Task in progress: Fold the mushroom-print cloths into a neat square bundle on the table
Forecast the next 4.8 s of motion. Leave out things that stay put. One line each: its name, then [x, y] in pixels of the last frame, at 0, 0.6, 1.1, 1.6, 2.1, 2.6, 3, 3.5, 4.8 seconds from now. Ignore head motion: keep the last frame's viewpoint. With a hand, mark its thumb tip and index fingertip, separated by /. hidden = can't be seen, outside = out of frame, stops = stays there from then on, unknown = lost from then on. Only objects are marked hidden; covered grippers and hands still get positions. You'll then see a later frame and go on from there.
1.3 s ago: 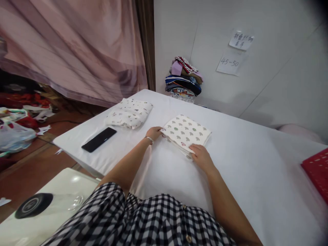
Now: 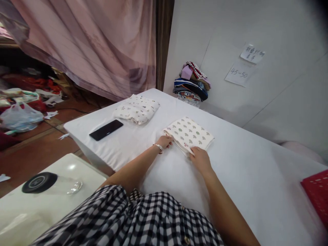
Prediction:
right hand: [192, 154]/[190, 152] [182, 143]/[182, 136] [185, 140]/[183, 137] [183, 142]/[182, 133] [185, 139]/[183, 132] [185, 140]/[182, 134] [184, 141]/[181, 137] [187, 135]/[188, 130] [177, 144]/[178, 134]

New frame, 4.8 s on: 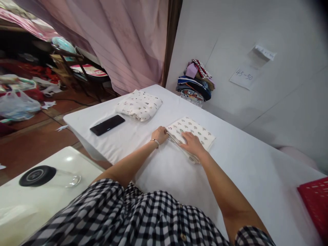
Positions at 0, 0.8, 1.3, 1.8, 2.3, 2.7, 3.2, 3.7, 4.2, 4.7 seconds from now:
left hand: [167, 134]/[166, 134] [171, 134]/[169, 135] [171, 137]/[168, 138] [180, 141]/[181, 142] [178, 143]/[181, 140] [181, 143]/[182, 144] [179, 147]/[179, 150] [179, 147]/[179, 148] [166, 136]/[166, 133] [168, 136]/[168, 135]
right hand: [180, 144]/[181, 134] [190, 141]/[185, 135] [189, 141]/[184, 136] [186, 144]/[184, 137] [191, 141]/[187, 135] [189, 140]/[187, 135] [194, 136]/[195, 132] [200, 133]/[202, 130] stops

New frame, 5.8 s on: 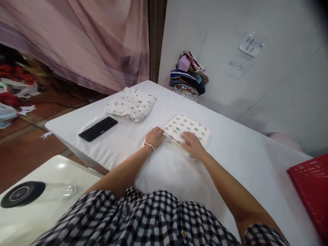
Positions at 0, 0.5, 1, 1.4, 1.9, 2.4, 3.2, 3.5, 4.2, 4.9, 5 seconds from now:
left hand: [162, 135]/[163, 134] [160, 136]/[163, 132] [161, 135]/[165, 128] [161, 135]/[166, 129] [191, 158]/[193, 155] [193, 155]/[194, 151] [189, 157]/[189, 156] [189, 157]/[189, 156] [186, 153]/[187, 153] [160, 133]/[163, 129] [157, 131]/[159, 127]
right hand: [183, 142]/[182, 134] [184, 149]/[181, 140] [192, 152]/[187, 144] [198, 152]/[192, 143] [198, 153]/[192, 146] [201, 155]/[195, 145] [200, 159]/[194, 147] [200, 163]/[194, 150] [194, 151]/[190, 139] [180, 152]/[183, 140] [180, 152]/[183, 140]

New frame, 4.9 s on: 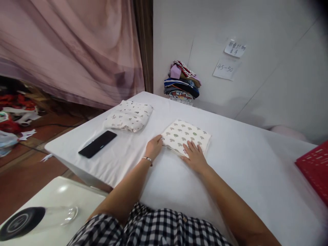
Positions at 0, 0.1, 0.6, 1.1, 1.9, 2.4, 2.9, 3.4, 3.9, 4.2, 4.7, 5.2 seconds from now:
cream mushroom-print cloth: [187, 138] [186, 137] [188, 137] [186, 140] [186, 139] [179, 130] [178, 128] stops
left hand: [159, 140]/[162, 136] [157, 138]/[159, 134] [172, 138]/[169, 132] [177, 135]/[173, 128] unknown
right hand: [182, 156]/[184, 144] [181, 156]/[184, 144] [181, 158]/[183, 145] [192, 138]/[194, 132] [208, 144]/[211, 143] [211, 139]/[210, 138] [204, 132]/[201, 130] [206, 134]/[202, 133] [204, 136]/[201, 133] [204, 135]/[201, 132] stops

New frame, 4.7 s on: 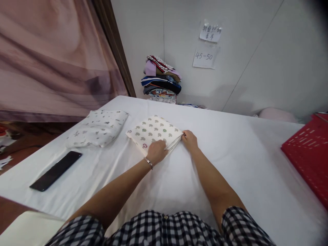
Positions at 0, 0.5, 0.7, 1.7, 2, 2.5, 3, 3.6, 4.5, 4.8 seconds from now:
right hand: [184, 135]/[181, 134] [183, 137]/[180, 132] [181, 138]/[176, 134] [175, 145]/[174, 145] [178, 142]/[175, 143] [181, 139]/[178, 138] [179, 140]/[176, 139] [178, 140]/[174, 138] [179, 141]/[176, 141] [178, 143]/[175, 142]

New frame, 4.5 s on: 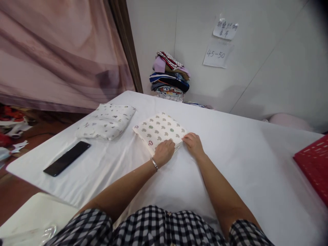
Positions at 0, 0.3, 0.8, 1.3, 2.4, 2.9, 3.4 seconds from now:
left hand: [174, 147]/[173, 149] [174, 151]/[173, 152] [169, 150]/[168, 151] [170, 151]/[169, 152] [163, 141]/[162, 133] [147, 127]/[146, 123] [148, 126]/[146, 123]
right hand: [185, 140]/[181, 140] [184, 142]/[181, 141] [184, 140]/[181, 140] [167, 133]/[171, 126] [160, 135]/[164, 130] [180, 135]/[189, 130] [182, 135]/[190, 128]

